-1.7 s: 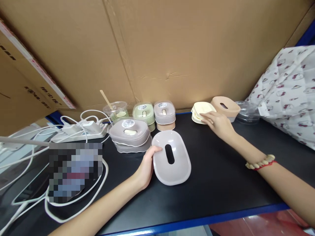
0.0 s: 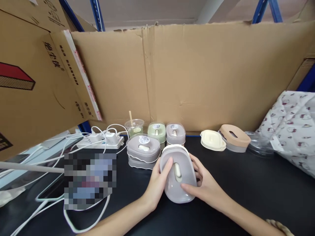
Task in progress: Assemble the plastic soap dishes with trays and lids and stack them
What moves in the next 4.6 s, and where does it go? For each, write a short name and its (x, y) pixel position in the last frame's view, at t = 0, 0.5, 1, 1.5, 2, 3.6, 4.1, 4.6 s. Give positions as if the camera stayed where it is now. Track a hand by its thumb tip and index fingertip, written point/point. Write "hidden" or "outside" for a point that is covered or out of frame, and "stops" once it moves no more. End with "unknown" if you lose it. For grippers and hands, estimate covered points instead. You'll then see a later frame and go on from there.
gray soap dish shell: (178, 176) (182, 185) (186, 192) (182, 179) (181, 184) (187, 177) (187, 179) (181, 167)
cream drain tray: (178, 168) (180, 178) (184, 186) (182, 175) (181, 179) (184, 174) (184, 175) (179, 164)
left hand: (174, 157)/(173, 156) (177, 161)/(177, 164) (178, 163)/(178, 159) (177, 169)/(181, 172) (173, 166)/(182, 174) (179, 166)/(184, 166) (179, 166)/(182, 168) (176, 166)/(179, 161)
right hand: (181, 184)/(182, 155) (183, 173)/(180, 164) (184, 171)/(177, 163) (212, 143)/(210, 135) unknown

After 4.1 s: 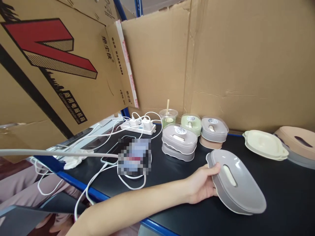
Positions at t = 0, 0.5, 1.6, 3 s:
gray soap dish shell: (235, 182) (230, 167) (232, 182) (230, 190)
cream drain tray: (230, 176) (226, 163) (231, 179) (229, 185)
clear lid with sticker: hidden hidden (239, 177) (245, 183)
left hand: (226, 166)/(226, 168) (227, 165)/(224, 160) (232, 170)/(223, 164) (215, 158)/(224, 168)

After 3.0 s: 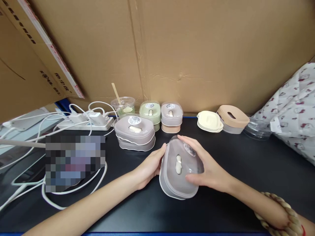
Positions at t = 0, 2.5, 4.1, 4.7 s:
gray soap dish shell: (179, 170) (166, 156) (182, 146) (173, 143)
cream drain tray: (179, 165) (164, 148) (180, 143) (171, 141)
clear lid with sticker: (183, 163) (172, 151) (183, 140) (174, 136)
left hand: (169, 143)/(178, 150) (173, 152)/(174, 142) (169, 145)/(164, 137) (178, 166)/(184, 148)

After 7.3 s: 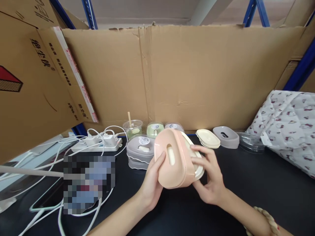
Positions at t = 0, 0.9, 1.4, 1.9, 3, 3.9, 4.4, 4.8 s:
pink soap dish shell: (173, 159) (174, 176) (176, 179) (180, 186) (176, 158) (177, 158) (181, 164) (182, 167)
cream drain tray: (190, 157) (175, 171) (178, 176) (181, 180) (172, 152) (175, 154) (179, 161) (180, 162)
clear lid with sticker: (251, 141) (251, 141) (251, 141) (247, 139) (179, 156) (181, 158) stops
left hand: (165, 150)/(167, 148) (169, 157)/(174, 161) (170, 161)/(177, 166) (172, 162)/(184, 170) (171, 153)/(171, 144) (171, 155)/(168, 142) (159, 147)/(180, 147) (160, 149)/(179, 150)
right hand: (192, 173)/(188, 162) (199, 142)/(186, 143) (243, 139)/(248, 133) (236, 139)/(245, 136) (187, 172)/(189, 155) (187, 162)/(177, 148) (183, 179)/(181, 144) (186, 171)/(179, 150)

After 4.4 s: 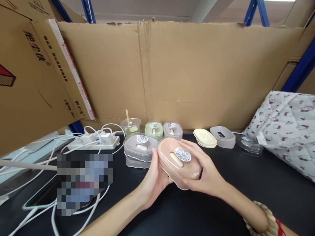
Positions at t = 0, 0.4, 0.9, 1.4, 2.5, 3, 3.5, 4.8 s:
pink soap dish shell: (179, 163) (177, 165) (176, 164) (173, 169) (178, 161) (187, 154) (184, 150) (191, 150)
cream drain tray: (176, 160) (176, 161) (177, 160) (172, 165) (175, 159) (182, 151) (183, 148) (178, 150)
clear lid with sticker: (181, 157) (180, 155) (178, 157) (185, 154) (182, 160) (189, 152) (185, 142) (187, 143)
gray soap dish shell: (222, 136) (222, 136) (222, 136) (222, 136) (222, 136) (222, 136) (222, 136) (219, 113)
left hand: (157, 146)/(178, 146) (157, 148)/(177, 148) (157, 151)/(178, 151) (155, 147)/(179, 151) (167, 159)/(176, 152) (172, 150)/(170, 145) (178, 168)/(174, 148) (178, 164)/(173, 149)
right hand: (181, 178)/(179, 143) (183, 170)/(177, 148) (183, 178)/(179, 154) (197, 172)/(184, 147) (187, 158)/(183, 143) (199, 142)/(188, 133) (188, 149)/(190, 135) (220, 130)/(215, 126)

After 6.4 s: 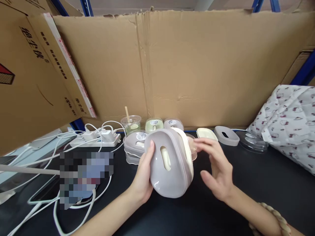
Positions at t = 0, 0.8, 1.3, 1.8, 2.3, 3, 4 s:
gray soap dish shell: (169, 163) (177, 181) (173, 184) (176, 171) (179, 168) (173, 160) (187, 157)
cream drain tray: (180, 151) (175, 177) (173, 175) (174, 164) (176, 161) (173, 154) (185, 152)
clear lid with sticker: (253, 141) (253, 141) (253, 141) (256, 134) (255, 138) (173, 152) (192, 159)
left hand: (155, 140)/(164, 142) (172, 158)/(172, 155) (165, 151)/(170, 159) (162, 143)/(172, 149) (161, 143)/(172, 146) (163, 147)/(160, 137) (188, 184)/(175, 143)
right hand: (199, 171)/(192, 149) (200, 152)/(193, 138) (240, 136)/(248, 135) (240, 131)/(250, 127) (241, 136)/(248, 132) (182, 172)/(178, 146) (197, 163)/(190, 138)

